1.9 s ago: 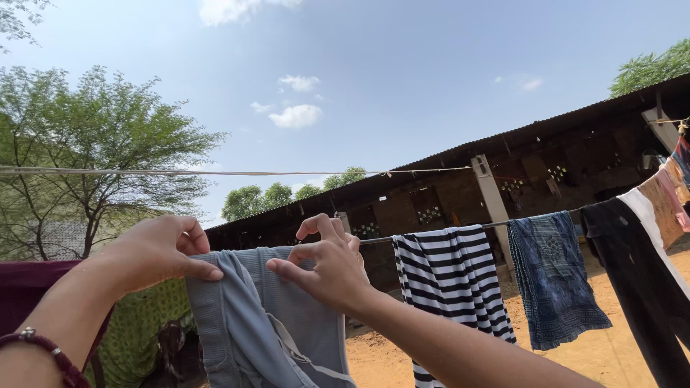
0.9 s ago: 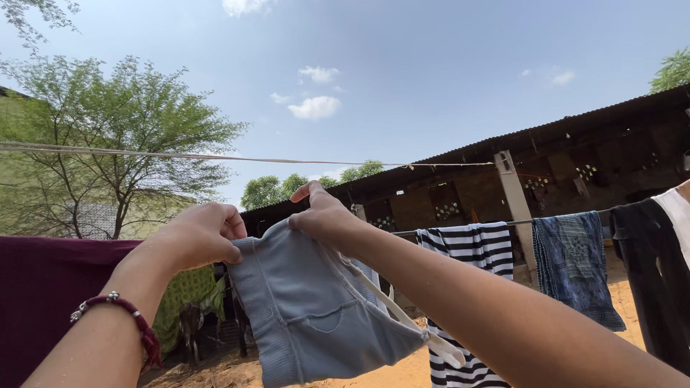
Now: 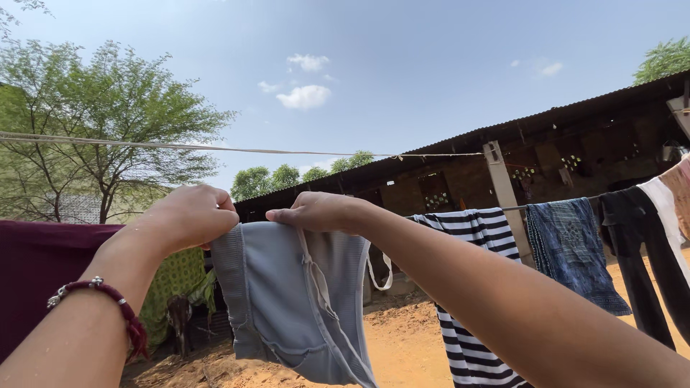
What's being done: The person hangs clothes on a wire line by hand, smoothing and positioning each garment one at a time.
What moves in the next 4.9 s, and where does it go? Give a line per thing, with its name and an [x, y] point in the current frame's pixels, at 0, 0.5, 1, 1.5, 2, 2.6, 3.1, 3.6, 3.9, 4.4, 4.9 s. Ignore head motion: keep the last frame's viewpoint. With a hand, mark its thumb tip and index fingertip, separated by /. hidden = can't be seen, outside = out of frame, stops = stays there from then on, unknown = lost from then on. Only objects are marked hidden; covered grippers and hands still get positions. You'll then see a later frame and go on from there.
grey top with straps: [291, 296] [319, 299] [330, 283] [307, 261] [293, 225] [293, 225] [293, 225] [293, 225] hidden hidden hidden
black and white striped garment: [474, 242] [474, 242] [474, 242] [474, 242] [453, 264] [431, 263] [393, 281] [398, 284] [400, 278] [380, 283] [393, 286]
left hand: [227, 221]/[224, 228] [239, 231]/[240, 232] [248, 209]/[235, 232] [260, 162]/[223, 182] [382, 191]/[369, 182] [373, 203]/[367, 203] [305, 238]/[302, 235] [311, 226]/[282, 256] [360, 215]/[343, 207] [494, 216]/[467, 216] [459, 204]/[440, 212]
right hand: [269, 217]/[289, 236] [286, 218]/[296, 190] [356, 200]/[361, 196] [469, 205]/[463, 191] [419, 178]/[409, 174] [464, 207]/[461, 202] [454, 228]/[457, 225] [458, 234]/[464, 233] [454, 236]/[460, 225] [462, 261]/[457, 248] [486, 211]/[477, 186]

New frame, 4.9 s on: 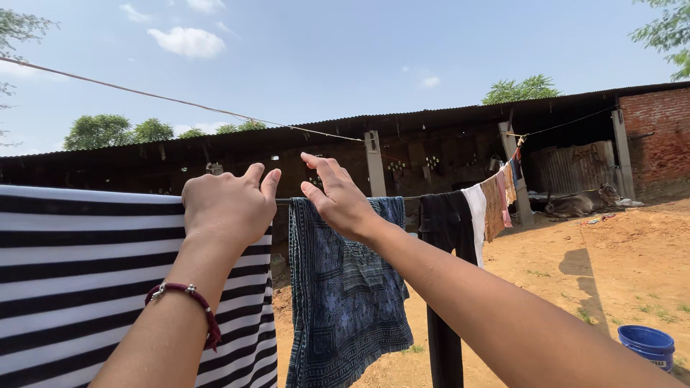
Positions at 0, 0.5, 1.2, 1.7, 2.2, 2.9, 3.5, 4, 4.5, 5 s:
black and white striped garment: [119, 286] [31, 303] outside stops
blue patterned cloth: [347, 289] [316, 306] [265, 324] [252, 319] [239, 300] [216, 327] [222, 315] [236, 339] [233, 313] [221, 291]
left hand: [267, 173]/[249, 181] [187, 228]/[148, 278] [110, 234]/[94, 226] [99, 271]/[59, 243] [77, 263]/[54, 257] [28, 293]/[1, 285] [11, 314]/outside outside outside outside
right hand: [302, 186]/[300, 154] [249, 250]/[251, 219] [260, 256]/[266, 216] [278, 235]/[285, 218] [284, 226]/[297, 236] [283, 233]/[284, 237] [267, 229]/[281, 226] [303, 233]/[296, 229] [300, 225]/[289, 226] [294, 223]/[287, 230]

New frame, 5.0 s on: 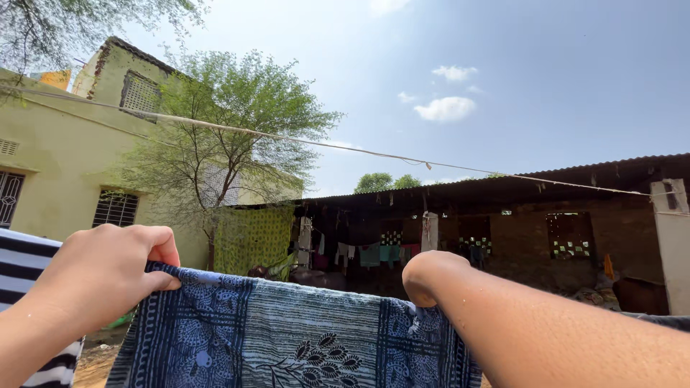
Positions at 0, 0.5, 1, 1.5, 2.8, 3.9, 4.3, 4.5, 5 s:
blue patterned cloth: [302, 350] outside [286, 325] [323, 319] [403, 344] stops
black pants: [660, 321] [660, 321] [660, 321] [660, 321] [660, 321] outside outside outside outside
left hand: [174, 279]/[160, 269] [176, 298]/[163, 285] [191, 285]/[181, 273] [296, 278]/[286, 252] [539, 259]/[501, 277] [505, 311]/[474, 316] [495, 320]/[466, 303] [496, 329]/[465, 309] [511, 334]/[472, 330]
right hand: [442, 292]/[437, 297] [452, 300]/[446, 299] [401, 304]/[421, 296] [396, 327]/[425, 284] [500, 310]/[509, 273] [534, 354]/[526, 296] [536, 361]/[518, 297] [514, 362]/[500, 298] [516, 387]/[500, 298]

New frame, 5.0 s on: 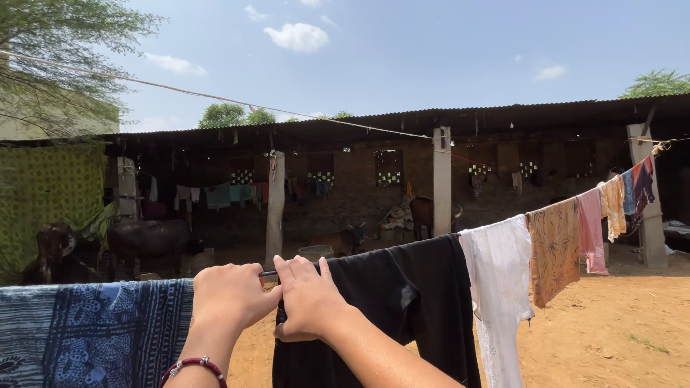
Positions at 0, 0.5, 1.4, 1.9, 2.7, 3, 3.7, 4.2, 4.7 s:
black pants: [388, 307] [379, 309] [336, 328] [339, 335] [306, 338] [301, 332] [353, 304] [388, 290] [414, 286]
left hand: [283, 288]/[253, 290] [295, 284]/[252, 302] [249, 272]/[237, 298] [246, 270]/[239, 303] [216, 271]/[193, 254] [214, 263]/[184, 267] [307, 283]/[308, 261] [391, 221]/[367, 211] [380, 226]/[366, 247]
right hand: [283, 332]/[282, 256] [291, 319]/[279, 253] [352, 314]/[331, 261] [348, 320]/[330, 260] [331, 330]/[318, 264] [320, 335]/[304, 263] [363, 265]/[363, 225] [382, 308]/[363, 261] [426, 268]/[411, 233]

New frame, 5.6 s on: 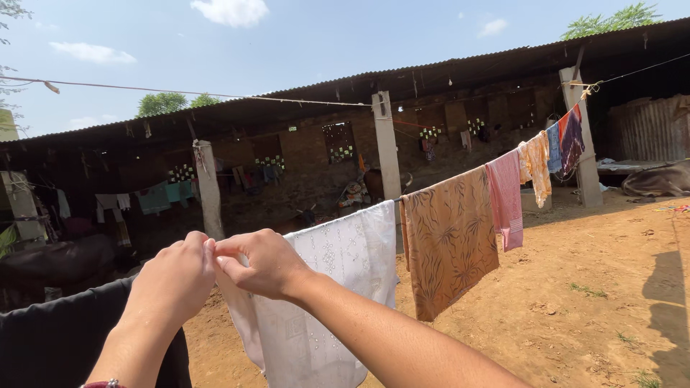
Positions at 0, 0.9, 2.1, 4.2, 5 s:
white embroidered garment: [323, 286] [285, 318] [269, 325] [248, 294] [217, 294]
orange-brown leaf-print cloth: [450, 239] [450, 239] [450, 239] [450, 239] [379, 269]
left hand: [210, 240]/[201, 258] [157, 301]/[139, 305] [107, 326]/[94, 323] [236, 225]/[223, 216] [311, 236]/[298, 255]
right hand: [222, 260]/[214, 259] [309, 224]/[317, 235] [359, 216]/[365, 216] [286, 235]/[286, 236] [331, 230]/[335, 231]

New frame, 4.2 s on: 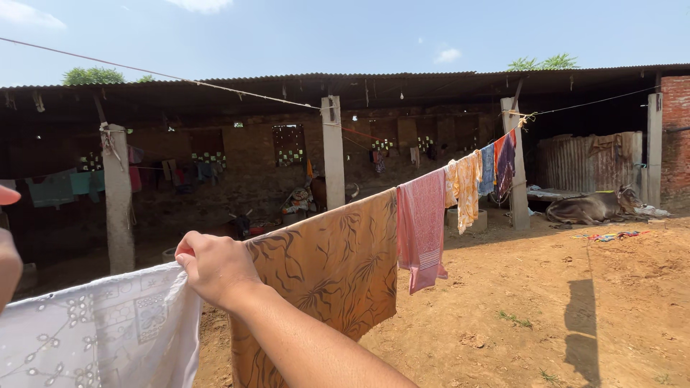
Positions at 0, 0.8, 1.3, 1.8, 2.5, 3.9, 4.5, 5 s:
white embroidered garment: [102, 339] [45, 341] [45, 341] [45, 341] [45, 341] hidden hidden hidden
orange-brown leaf-print cloth: [323, 280] [307, 304] [283, 304] [289, 314] [242, 340] [205, 367] [203, 382] [219, 354]
left hand: [80, 237]/[61, 223] [217, 254]/[198, 280] [210, 257]/[191, 282] [201, 264]/[179, 289] [171, 267]/[160, 249] outside outside unknown
right hand: [180, 252]/[183, 252] [248, 247]/[257, 248] [296, 217]/[298, 231] [260, 246]/[255, 233] [242, 255]/[238, 249] [351, 234]/[357, 238] [359, 242]/[356, 240] [348, 220]/[354, 217]

